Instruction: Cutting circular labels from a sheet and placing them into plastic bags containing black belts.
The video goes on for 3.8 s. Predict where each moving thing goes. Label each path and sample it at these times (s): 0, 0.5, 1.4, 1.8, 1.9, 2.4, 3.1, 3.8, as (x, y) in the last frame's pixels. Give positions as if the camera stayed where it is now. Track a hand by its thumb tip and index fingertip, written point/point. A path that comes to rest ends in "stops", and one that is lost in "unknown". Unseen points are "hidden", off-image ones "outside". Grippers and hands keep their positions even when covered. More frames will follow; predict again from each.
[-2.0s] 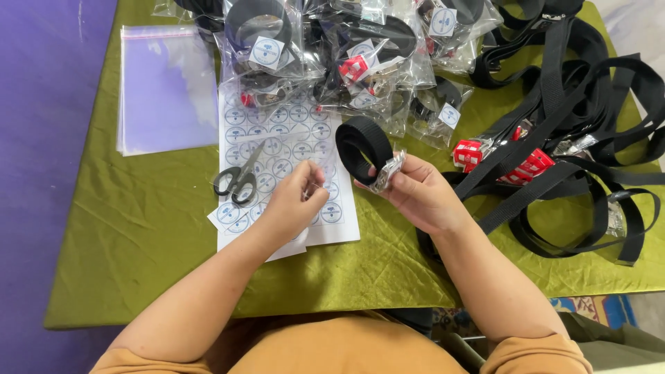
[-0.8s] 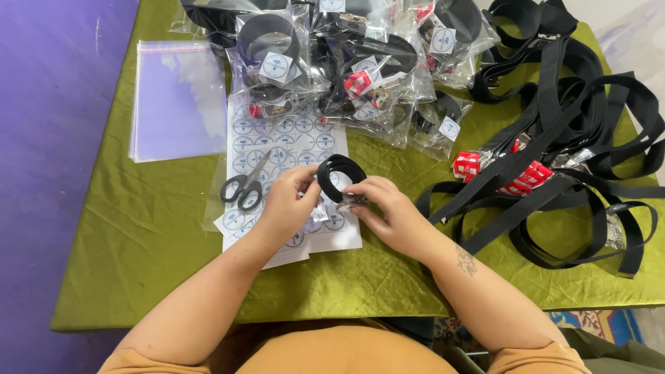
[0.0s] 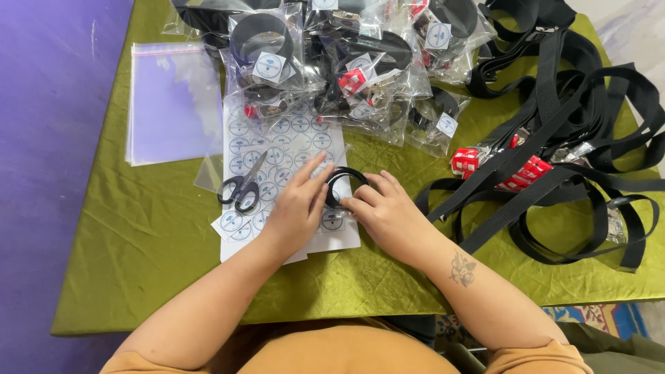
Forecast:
rolled black belt with silver buckle: (346, 187) (346, 173) (344, 168) (347, 165) (347, 165) (347, 166) (359, 155) (342, 168)
clear plastic bag: (270, 177) (286, 160) (289, 150) (285, 152) (284, 151) (287, 151) (275, 132) (269, 164)
left hand: (324, 187)/(334, 164) (341, 198)/(345, 171) (269, 156)/(208, 107) (228, 143)/(223, 106) (220, 138)/(224, 106) (246, 157)/(188, 109) (243, 161)/(269, 123) (285, 155)/(286, 166)
right hand: (355, 216)/(347, 202) (353, 206)/(348, 190) (353, 194)/(347, 185) (358, 191)/(350, 180) (357, 191)/(350, 180) (358, 193)/(351, 184) (368, 184)/(362, 170) (356, 194)/(348, 182)

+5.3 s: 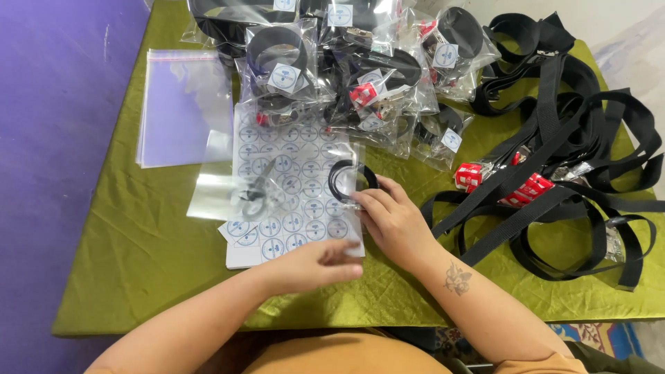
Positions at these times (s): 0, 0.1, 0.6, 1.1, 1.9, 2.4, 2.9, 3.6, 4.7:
rolled black belt with silver buckle: (352, 182) (350, 186) (339, 201) (343, 191) (363, 173) (344, 181) (345, 172) (355, 167) (339, 167)
clear plastic bag: (272, 182) (272, 182) (271, 198) (288, 183) (342, 162) (335, 172) (340, 178) (368, 193) (376, 209)
left hand: (355, 265)/(355, 244) (351, 262)/(349, 254) (330, 207)/(315, 204) (355, 214)/(347, 214) (304, 241)/(235, 199) (340, 190)/(336, 169) (332, 182)/(344, 176) (337, 198)/(335, 171) (312, 179)/(328, 167)
right hand: (357, 208)/(352, 195) (354, 210)/(349, 199) (342, 223)/(335, 212) (345, 221)/(346, 215) (367, 212)/(367, 194) (348, 214)/(346, 197) (354, 207)/(351, 182) (353, 208)/(352, 187) (351, 210)/(344, 187)

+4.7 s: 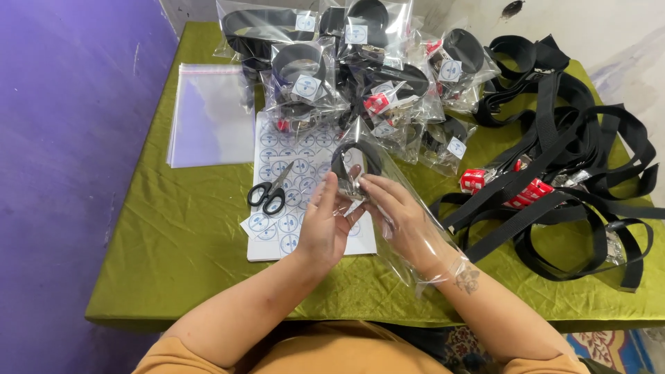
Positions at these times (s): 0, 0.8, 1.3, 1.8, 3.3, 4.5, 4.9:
rolled black belt with silver buckle: (355, 167) (356, 167) (276, 138) (340, 174) (354, 199) stops
clear plastic bag: (390, 206) (396, 205) (332, 159) (380, 138) (382, 161) stops
black-handled scissors: (272, 190) (272, 190) (272, 190) (272, 190) (275, 190) (340, 205) (393, 180)
left hand: (331, 177)/(344, 168) (335, 186)/(342, 176) (277, 161)/(275, 141) (282, 185)/(322, 168) (280, 185)/(272, 169) (347, 190)/(351, 170) (311, 197)/(299, 174)
right hand: (367, 205)/(362, 183) (365, 198)/(358, 185) (436, 205)/(420, 166) (441, 145)/(440, 143) (400, 192)/(410, 175) (337, 223)/(335, 213) (368, 197)/(368, 185)

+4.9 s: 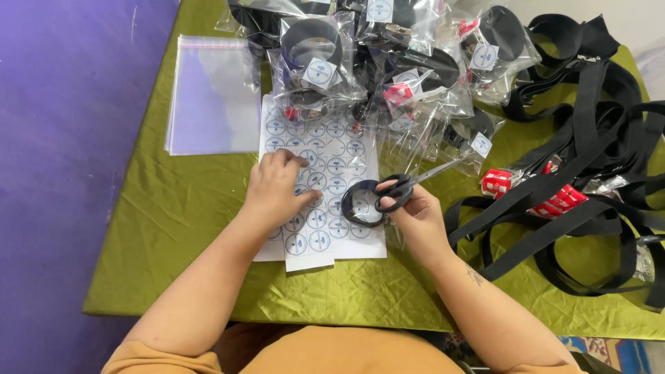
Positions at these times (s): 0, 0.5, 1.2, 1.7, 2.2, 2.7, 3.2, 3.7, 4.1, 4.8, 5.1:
black-handled scissors: (409, 184) (385, 197) (395, 194) (391, 198) (390, 198) (396, 193) (431, 179) (408, 188) (392, 204) (334, 245) (341, 239)
strip of four round labels: hidden hidden (313, 186) (324, 214) (323, 206) (337, 202) (367, 180) (324, 186) (264, 150) (270, 166) (263, 165)
left hand: (318, 193)/(306, 168) (313, 192)/(312, 168) (334, 186)/(331, 152) (320, 181)/(350, 170) (325, 181)/(336, 161) (358, 216)/(350, 175) (363, 233)/(368, 218) (345, 191)/(347, 211) (290, 156)/(297, 162) (294, 169)/(308, 171) (284, 161)/(306, 164)
right hand: (380, 200)/(381, 187) (362, 213)/(368, 195) (361, 211)/(370, 197) (363, 213)/(369, 202) (366, 212)/(370, 204) (367, 206)/(377, 199) (397, 191)/(403, 186) (386, 197)/(389, 192) (368, 220)/(371, 209) (328, 271)/(324, 256) (335, 265)/(323, 243)

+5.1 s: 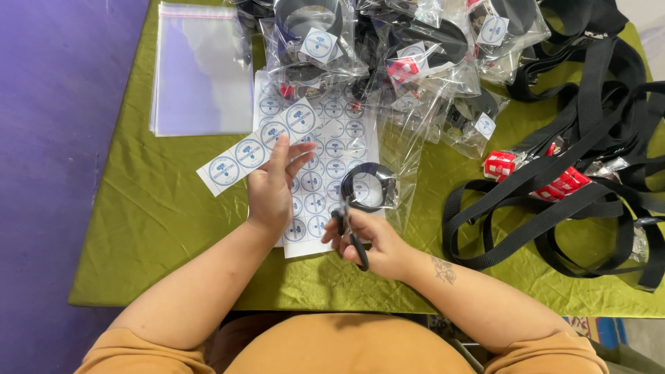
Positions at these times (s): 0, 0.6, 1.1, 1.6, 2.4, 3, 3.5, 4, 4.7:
black-handled scissors: (346, 224) (422, 177) (445, 165) (441, 163) (442, 162) (440, 160) (441, 161) (442, 161) (447, 160)
strip of four round labels: (261, 146) (352, 174) (393, 136) (383, 137) (386, 138) (385, 138) (384, 138) (382, 136) (390, 139)
left hand: (283, 142)/(306, 146) (353, 206)/(340, 198) (339, 166)/(346, 140) (341, 161)/(341, 154) (338, 150)/(338, 148) (343, 158)/(344, 154) (353, 161)/(350, 154) (343, 147)/(337, 144) (335, 149)/(336, 148)
right hand: (340, 251)/(325, 228) (391, 181)/(397, 182) (418, 158)/(423, 163) (411, 161)/(416, 161) (414, 158)/(418, 161) (411, 159)/(417, 161) (411, 159)/(415, 160) (413, 159)/(417, 159) (416, 158)/(421, 159)

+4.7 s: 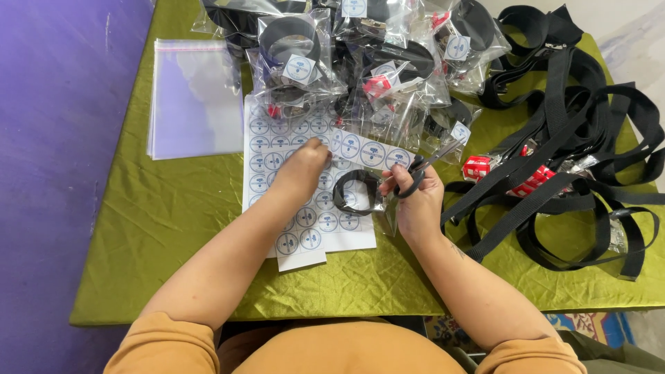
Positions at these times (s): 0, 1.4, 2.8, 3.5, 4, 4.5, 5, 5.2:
black-handled scissors: (422, 167) (391, 174) (431, 154) (461, 122) (358, 175) (365, 171) stops
strip of four round labels: (369, 152) (311, 157) (347, 99) (347, 135) (289, 101) (302, 107) (313, 115) (313, 115)
left hand: (320, 165)/(321, 163) (329, 160)/(335, 174) (362, 131)/(358, 125) (376, 137)/(382, 156) (335, 111)/(350, 135) (335, 116)/(350, 139) (341, 125)/(353, 146) (340, 127)/(353, 146)
right hand: (394, 167)/(399, 168) (364, 183)/(364, 173) (395, 160)/(400, 145) (412, 124)/(421, 119) (338, 201)/(333, 159) (357, 212)/(340, 185) (349, 215)/(351, 189) (358, 215)/(346, 182)

